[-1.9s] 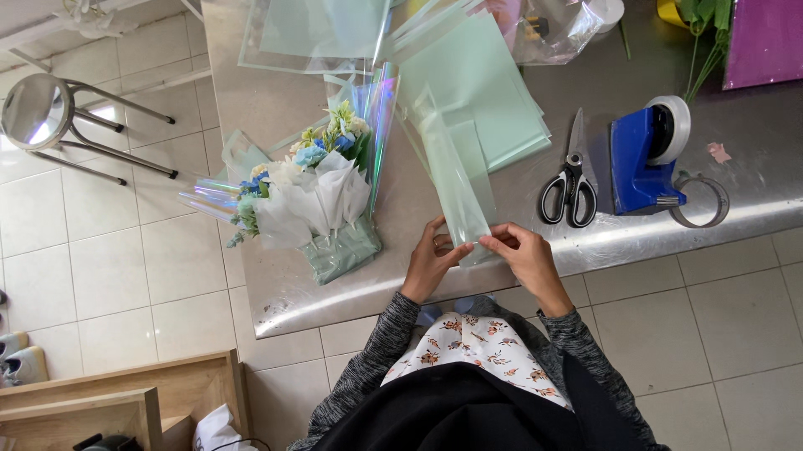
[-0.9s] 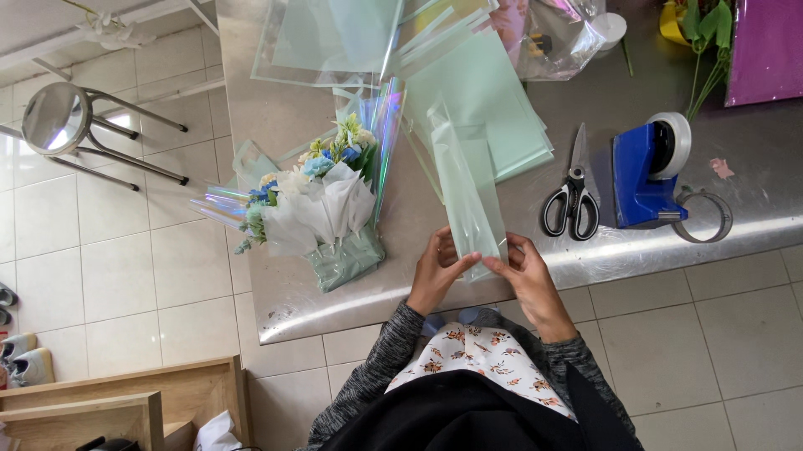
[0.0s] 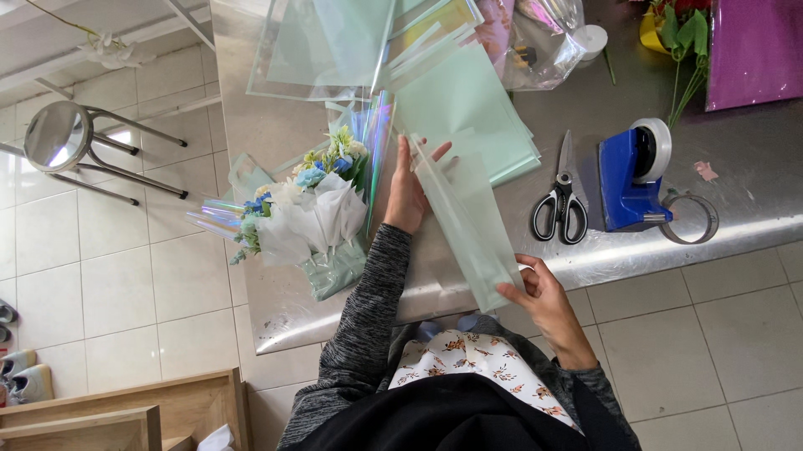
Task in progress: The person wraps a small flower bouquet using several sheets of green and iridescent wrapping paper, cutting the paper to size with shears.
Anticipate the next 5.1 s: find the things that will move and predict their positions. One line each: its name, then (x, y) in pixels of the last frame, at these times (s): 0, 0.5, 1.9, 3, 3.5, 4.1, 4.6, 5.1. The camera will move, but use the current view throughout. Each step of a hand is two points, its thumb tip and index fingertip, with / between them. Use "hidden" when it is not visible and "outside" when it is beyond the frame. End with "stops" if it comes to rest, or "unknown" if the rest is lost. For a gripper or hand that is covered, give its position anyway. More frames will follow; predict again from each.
folded translucent green wrapping sheet: (470, 225) (465, 197) (457, 197) (452, 195) (452, 195) (450, 190) (440, 176) (440, 173)
blue tape dispenser: (632, 177) (632, 177) (632, 177) (619, 184) (627, 183) (593, 189) stops
left hand: (403, 141)/(426, 143) (474, 256)/(460, 238) (472, 257)/(454, 239) (472, 252)/(455, 236) (472, 251)/(455, 234) (469, 245)/(452, 231) (460, 237)/(439, 224) (460, 236)/(440, 222)
right hand: (496, 289)/(510, 255) (480, 260)/(494, 236) (559, 236)/(577, 226) (624, 221)/(625, 213) (613, 228)/(610, 233) (587, 247)/(596, 249) (481, 247)/(495, 220) (471, 240)/(492, 227)

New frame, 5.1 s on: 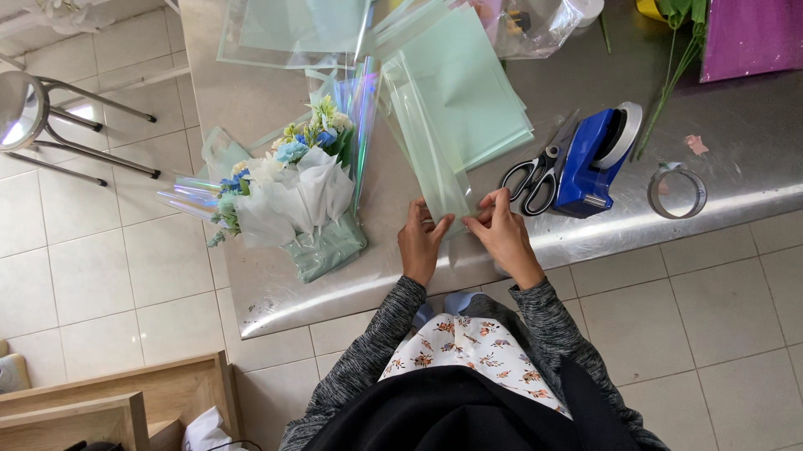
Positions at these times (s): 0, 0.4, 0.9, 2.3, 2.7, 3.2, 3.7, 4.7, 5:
folded translucent green wrapping sheet: (429, 150) (422, 147) (418, 173) (398, 195) (406, 185) (385, 188) stops
clear-bordered green wrapping sheet: hidden hidden hidden (465, 84) (481, 82) (479, 65) (483, 36) (479, 129) (444, 145)
clear-bordered green wrapping sheet: hidden hidden hidden (482, 69) (507, 52) (495, 45) outside (469, 59) (469, 59)
left hand: (452, 216)/(430, 202) (451, 216)/(430, 202) (443, 225)/(423, 213) (421, 253)/(391, 226) (423, 233)/(399, 210) (454, 125)/(468, 117) (461, 135)/(472, 129) (428, 164)/(437, 154) (406, 177)/(397, 148)
right hand: (463, 220)/(484, 206) (459, 220)/(476, 213) (477, 206)/(503, 211) (548, 68)/(555, 58) (549, 57)/(549, 73) (552, 64)/(547, 65) outside (544, 156)/(555, 134) (532, 138)/(535, 129)

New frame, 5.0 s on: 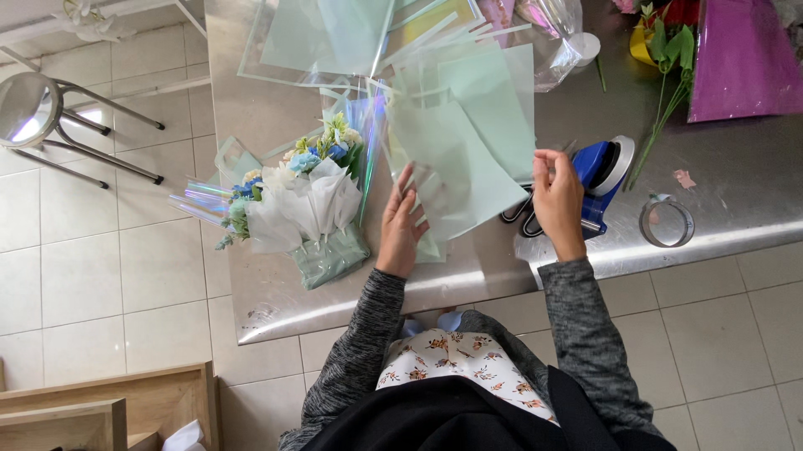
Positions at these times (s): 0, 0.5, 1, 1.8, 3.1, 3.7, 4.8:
clear-bordered green wrapping sheet: (452, 163) (414, 184) (452, 147) (475, 110) (496, 145) (480, 228) (509, 217)
clear-bordered green wrapping sheet: (493, 100) (477, 107) (548, 89) (611, 160) (595, 108) (464, 90) (453, 107)
left hand: (415, 191)/(407, 164) (372, 213)/(371, 184) (413, 165)/(415, 141) (448, 139)/(450, 124) (455, 160)/(448, 144) (442, 243)/(447, 228) (484, 282)/(481, 253)
right hand: (535, 162)/(537, 154) (457, 167)/(457, 166) (612, 86)/(605, 79) (689, 156)/(695, 140) (664, 116)/(648, 83) (466, 165)/(441, 146) (546, 252)/(559, 232)

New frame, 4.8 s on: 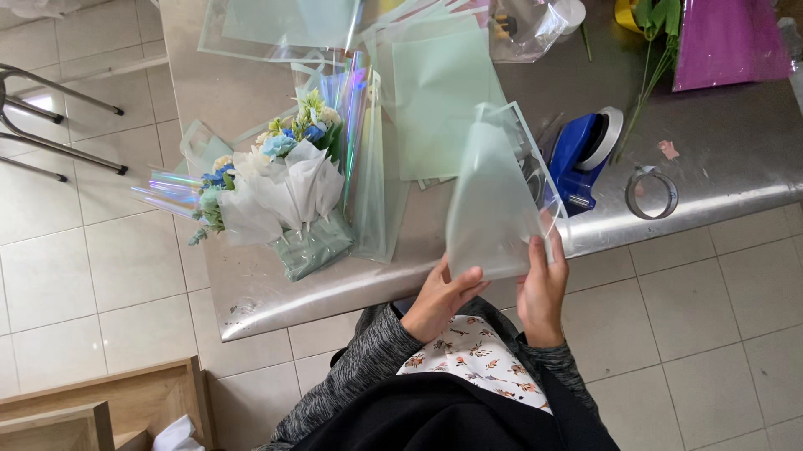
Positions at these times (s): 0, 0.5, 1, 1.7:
clear-bordered green wrapping sheet: (499, 200) (482, 196) (482, 197) (476, 230)
left hand: (476, 269)/(471, 239) (453, 257)/(458, 250) (456, 257)/(457, 246) (454, 276)/(454, 265)
right hand: (538, 235)/(550, 213) (542, 236)/(547, 213) (541, 249)/(548, 225) (408, 177)/(406, 155)

